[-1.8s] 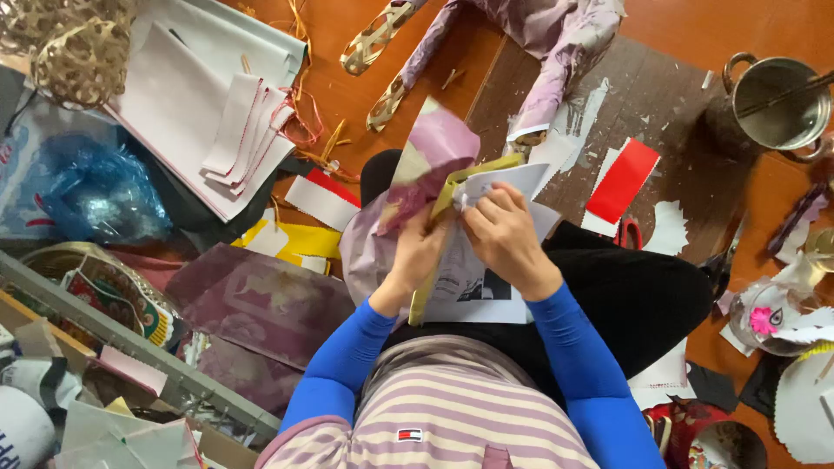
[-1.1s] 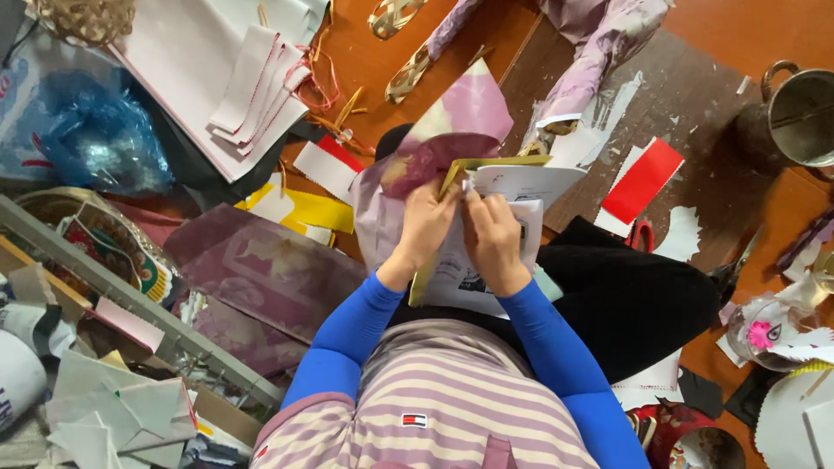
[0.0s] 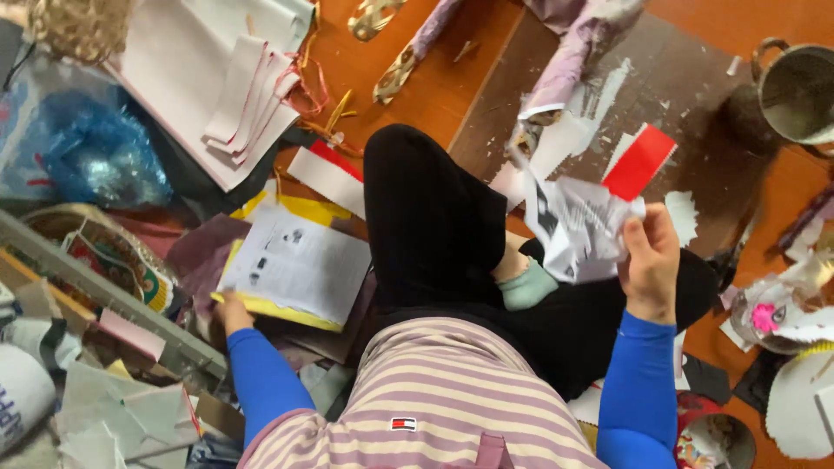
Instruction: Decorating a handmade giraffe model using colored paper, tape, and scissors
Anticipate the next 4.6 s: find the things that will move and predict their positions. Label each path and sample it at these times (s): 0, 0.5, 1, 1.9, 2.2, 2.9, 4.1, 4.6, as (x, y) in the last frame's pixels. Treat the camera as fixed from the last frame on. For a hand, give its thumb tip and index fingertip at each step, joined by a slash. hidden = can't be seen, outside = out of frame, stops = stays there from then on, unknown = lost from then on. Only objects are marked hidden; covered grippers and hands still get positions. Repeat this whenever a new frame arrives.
crumpled printed white sheet: (576, 224) (520, 243) (433, 250) (439, 244) (439, 234) (478, 232) (509, 220) (528, 204)
left hand: (226, 279)/(230, 294) (471, 238)/(491, 156) (410, 194)/(409, 194) (425, 196)/(415, 198) (423, 194)/(428, 168) (430, 201)/(428, 172) (357, 222)/(352, 206) (525, 191)/(518, 200)
right hand: (625, 217)/(629, 222) (568, 197)/(561, 200) (503, 226)/(507, 228) (456, 199)/(457, 186) (476, 180)/(485, 180) (496, 228)/(501, 229) (539, 228)/(541, 227) (549, 228)/(577, 204)

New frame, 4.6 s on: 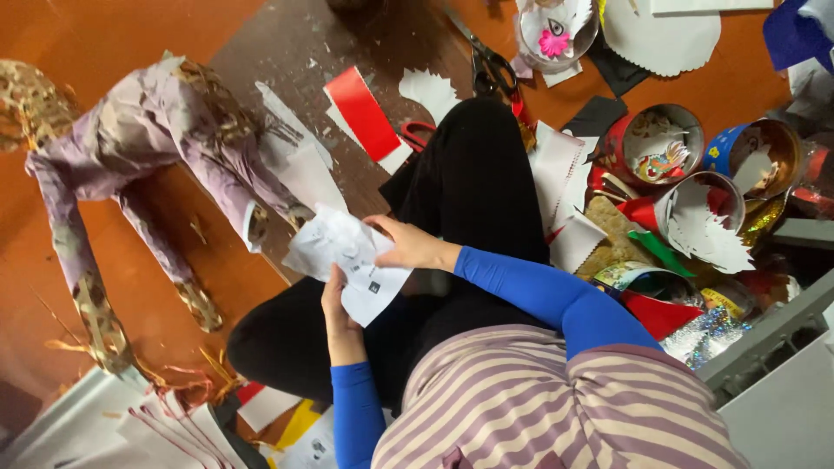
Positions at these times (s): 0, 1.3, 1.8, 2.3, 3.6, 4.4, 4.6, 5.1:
crumpled printed white sheet: (347, 261) (353, 253) (353, 252) (353, 256) (354, 262) (297, 256) (284, 246) (280, 237)
black paper piece: (612, 72) (601, 51) (602, 46) (611, 29) (356, 218) (267, 297) (246, 284) (239, 274)
left hand: (336, 255)/(350, 253) (338, 247)/(348, 245) (337, 247)/(345, 245) (337, 254)/(345, 250) (344, 255)/(346, 261) (270, 269)/(276, 262) (260, 262)/(265, 257) (260, 255)/(264, 246)
right hand: (369, 264)/(360, 221) (616, 64)/(616, 62) (608, 72)/(622, 77) (613, 62)/(628, 67) (378, 216)/(362, 206) (293, 234)/(273, 205) (286, 227)/(267, 198) (281, 222)/(274, 190)

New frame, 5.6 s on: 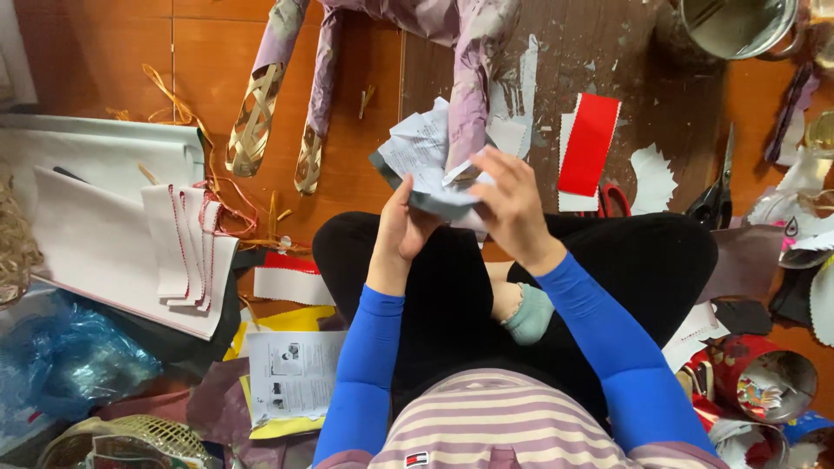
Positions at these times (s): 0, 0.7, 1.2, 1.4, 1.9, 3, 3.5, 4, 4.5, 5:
crumpled printed white sheet: (424, 156) (421, 140) (425, 141) (419, 151) (446, 162) (483, 180) (476, 173) (463, 167) (475, 163) hidden
black paper piece: (437, 202) (452, 155) (464, 159) (462, 167) (460, 192) (465, 199) (463, 198) (463, 198) (474, 198) (464, 193)
woven giraffe model covered in purple paper: (424, 16) (424, 16) (490, 63) (488, 61) (458, 83) (438, 108) (438, 106) (387, 127) (383, 129) (364, 93)
left hand: (409, 173)/(436, 173) (461, 155)/(447, 157) (466, 159)/(460, 154) (458, 158)/(448, 146) (471, 161)/(465, 138) (485, 178)/(473, 151) (489, 184)/(479, 154) (480, 168)/(482, 170) (485, 180)/(476, 160) (456, 170)/(464, 148)
right hand: (465, 191)/(472, 193) (473, 148)/(485, 138) (471, 106)/(490, 81) (465, 117)/(474, 93) (459, 148)/(471, 127) (477, 186)/(485, 198) (476, 191)/(486, 174) (491, 176)/(489, 158) (491, 156)/(499, 145) (408, 191)/(405, 141)

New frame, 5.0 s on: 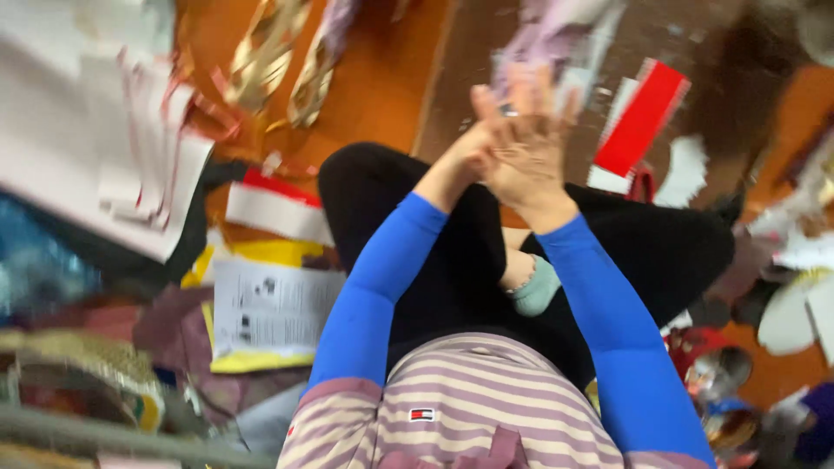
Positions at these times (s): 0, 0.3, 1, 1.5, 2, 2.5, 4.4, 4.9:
black paper piece: (515, 165) (509, 160) (497, 148) (491, 145) (521, 164) (517, 164) (531, 164) (528, 165)
woven giraffe model covered in purple paper: (547, 33) outside outside outside outside outside outside outside
long red and white paper strip: (681, 342) (681, 342) (681, 342) (679, 308) (743, 453) (639, 380) hidden hidden
bunch of red and white paper strips: hidden hidden (606, 354) (598, 335) (643, 388) (620, 361) hidden hidden
left hand: (526, 141)/(538, 116) (549, 141)/(550, 137) (528, 112)/(525, 122) (525, 110)/(519, 116) (560, 133)/(549, 132) (558, 127)/(546, 139) (571, 125)/(559, 134) (568, 124)/(556, 139)
right hand: (468, 157)/(476, 90) (462, 121)/(482, 52) (697, 300)/(699, 297) (663, 290)/(661, 295) (773, 440)/(773, 438) (601, 282)/(599, 284) unknown

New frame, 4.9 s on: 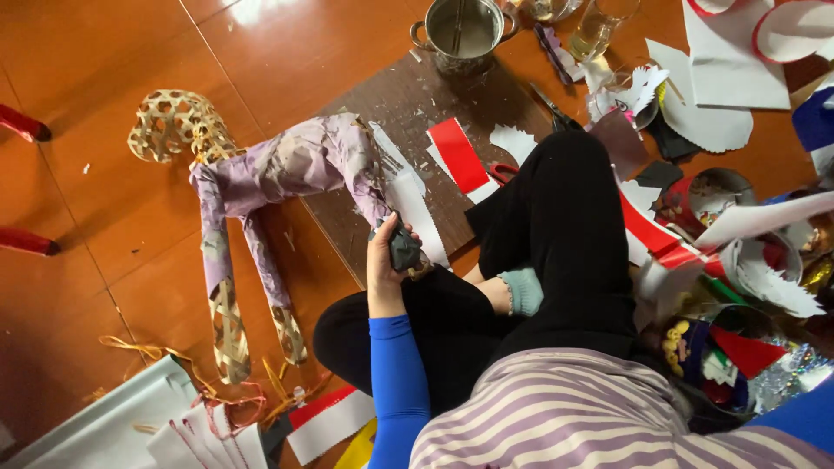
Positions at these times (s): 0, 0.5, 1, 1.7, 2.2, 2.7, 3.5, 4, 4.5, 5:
woven giraffe model covered in purple paper: (280, 169) (275, 161) (283, 145) (287, 143) (282, 158) (281, 159) (281, 173) (285, 180) (291, 175) (291, 175)
long red and white paper strip: hidden (714, 216) (598, 94) (585, 102) (580, 85) (520, 130) (471, 163) (471, 167) (477, 162) (483, 160)
left hand: (395, 212)/(402, 223) (393, 216)/(396, 222) (397, 219)/(392, 221) (399, 218)/(403, 227) (380, 217)/(392, 222) (359, 203)/(399, 210) (367, 257)/(385, 251) (392, 233)/(386, 235) (380, 250)/(388, 252) (392, 246)/(397, 252)

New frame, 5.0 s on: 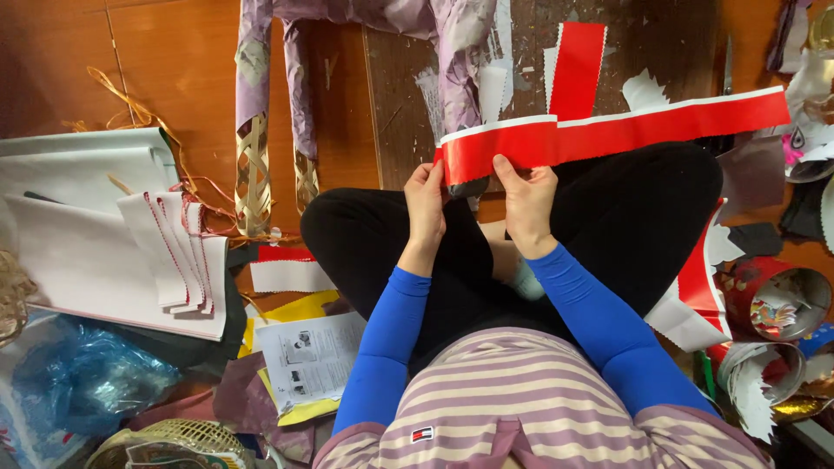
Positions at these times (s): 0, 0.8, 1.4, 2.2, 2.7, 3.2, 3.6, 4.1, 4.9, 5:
black paper piece: (468, 188) hidden hidden (475, 212) (457, 201) (439, 203) hidden hidden (460, 206) (455, 208)
woven giraffe model covered in purple paper: (365, 10) (370, 1) outside outside outside (366, 1) outside outside outside outside
long red and white paper strip: (612, 133) (622, 129) (624, 129) (579, 127) (450, 155) (538, 130) (545, 124) (554, 134) (458, 161) (411, 148)
left hand: (440, 159)/(442, 167) (497, 160)/(471, 153) (488, 166)/(471, 155) (491, 173)/(457, 135) (391, 151)/(328, 145) (564, 159)/(590, 106) (476, 150)/(438, 126) (467, 161)/(441, 140) (435, 151)/(375, 124) (378, 119)/(324, 101)
right hand: (490, 153)/(501, 142) (490, 149)/(493, 166) (447, 142)/(469, 140) (448, 150)/(452, 145) (434, 140)/(434, 137) (453, 157)/(469, 149) (472, 138)/(470, 157) (436, 145)/(446, 138) (439, 116)/(428, 125) (435, 127)/(443, 107)

